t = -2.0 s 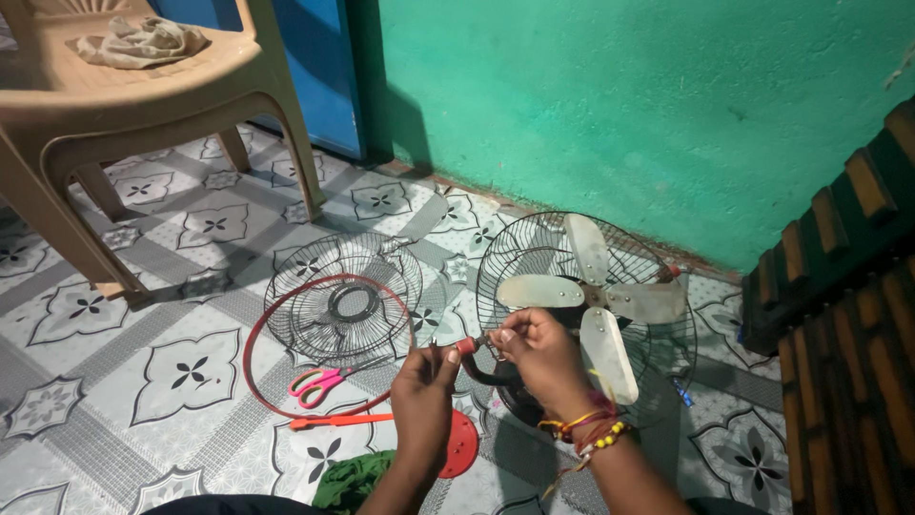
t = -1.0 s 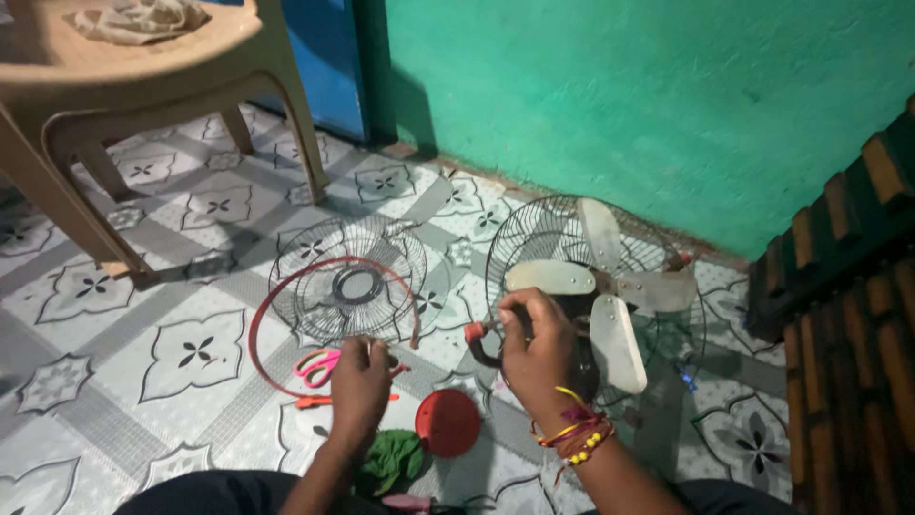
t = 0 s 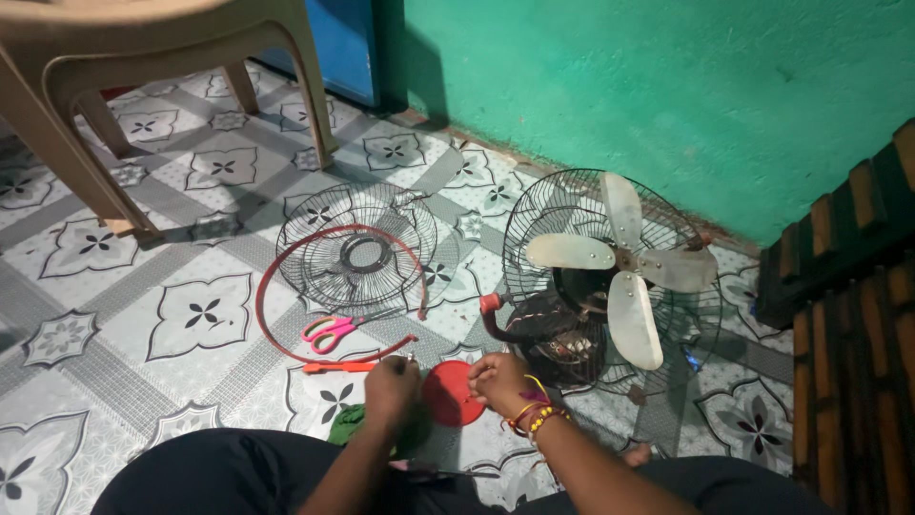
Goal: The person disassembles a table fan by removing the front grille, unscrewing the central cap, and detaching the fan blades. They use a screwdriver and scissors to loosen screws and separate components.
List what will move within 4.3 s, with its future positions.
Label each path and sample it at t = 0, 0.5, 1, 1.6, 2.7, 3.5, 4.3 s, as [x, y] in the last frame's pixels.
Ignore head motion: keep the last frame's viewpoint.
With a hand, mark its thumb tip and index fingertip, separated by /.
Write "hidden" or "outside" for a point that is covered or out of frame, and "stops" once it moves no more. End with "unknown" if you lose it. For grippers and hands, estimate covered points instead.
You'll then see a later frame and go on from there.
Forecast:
round red plastic cap: [453, 393] [453, 393] [436, 357] [455, 360] stops
small metal bolt: [470, 381] [456, 364] stops
left hand: [413, 364]/[411, 370] [413, 390]/[404, 393] [409, 366]/[403, 374] [425, 371]/[419, 364] [453, 415]/[450, 406] [454, 412]/[454, 401] [443, 416]/[444, 406]
right hand: [479, 378]/[471, 376] [488, 374]/[488, 373] [462, 402]/[452, 396] [541, 300]/[534, 298] [622, 283]/[604, 277] [635, 280]/[618, 279] [634, 261]/[621, 248]

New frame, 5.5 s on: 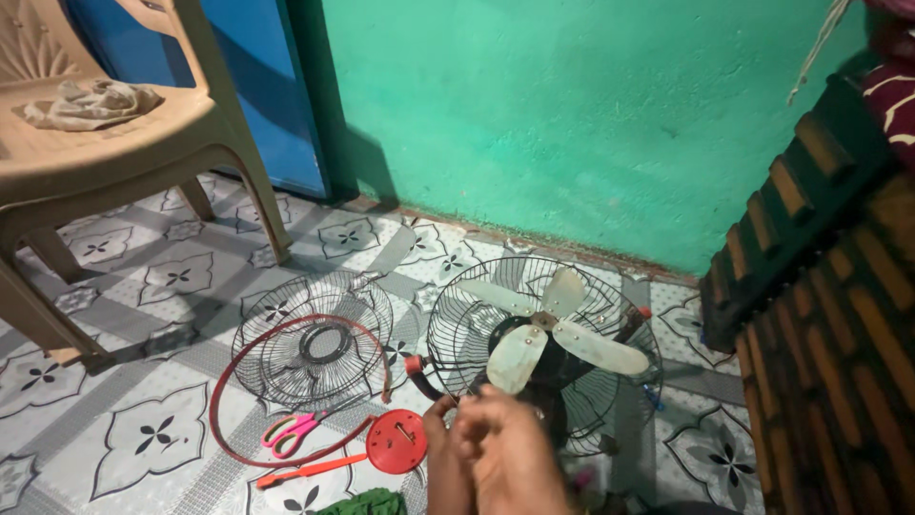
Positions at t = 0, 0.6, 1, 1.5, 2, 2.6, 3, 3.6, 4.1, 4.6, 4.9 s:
black table fan with white blades: [538, 348] [484, 342] [484, 335] [499, 335] [513, 349] [517, 351] [515, 352] [517, 350] [515, 355] stops
screwdriver with red handle: hidden hidden hidden hidden hidden hidden hidden outside outside [430, 443] [447, 379]
left hand: [457, 410]/[450, 397] [383, 332]/[376, 328] [430, 407]/[392, 392] [415, 327]/[389, 324] [422, 363]/[407, 330] [432, 358]/[401, 343] [436, 354]/[421, 330] [364, 502]/[355, 498] outside [380, 418]/[372, 401] [439, 424]/[432, 390]
right hand: [472, 401]/[468, 394] [622, 310]/[634, 285] [567, 321]/[577, 317] [613, 351]/[624, 379] [525, 338]/[510, 354] [531, 338]/[511, 337] [539, 338]/[524, 338] [532, 319]/[517, 332] [533, 320]/[522, 330] [529, 318]/[519, 333] [526, 321]/[510, 334]

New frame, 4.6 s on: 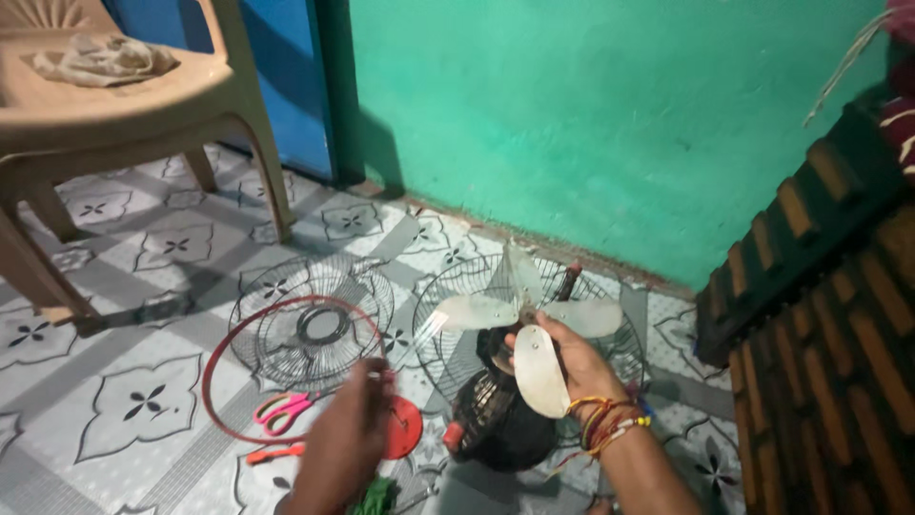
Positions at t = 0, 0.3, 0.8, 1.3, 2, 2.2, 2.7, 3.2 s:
screwdriver with red handle: [439, 426] [465, 362] [473, 354] stops
left hand: [393, 397]/[386, 380] [453, 406]/[449, 372] [464, 367]/[459, 360] [459, 369]/[460, 360] [453, 374]/[457, 359] [457, 369]/[459, 352] stops

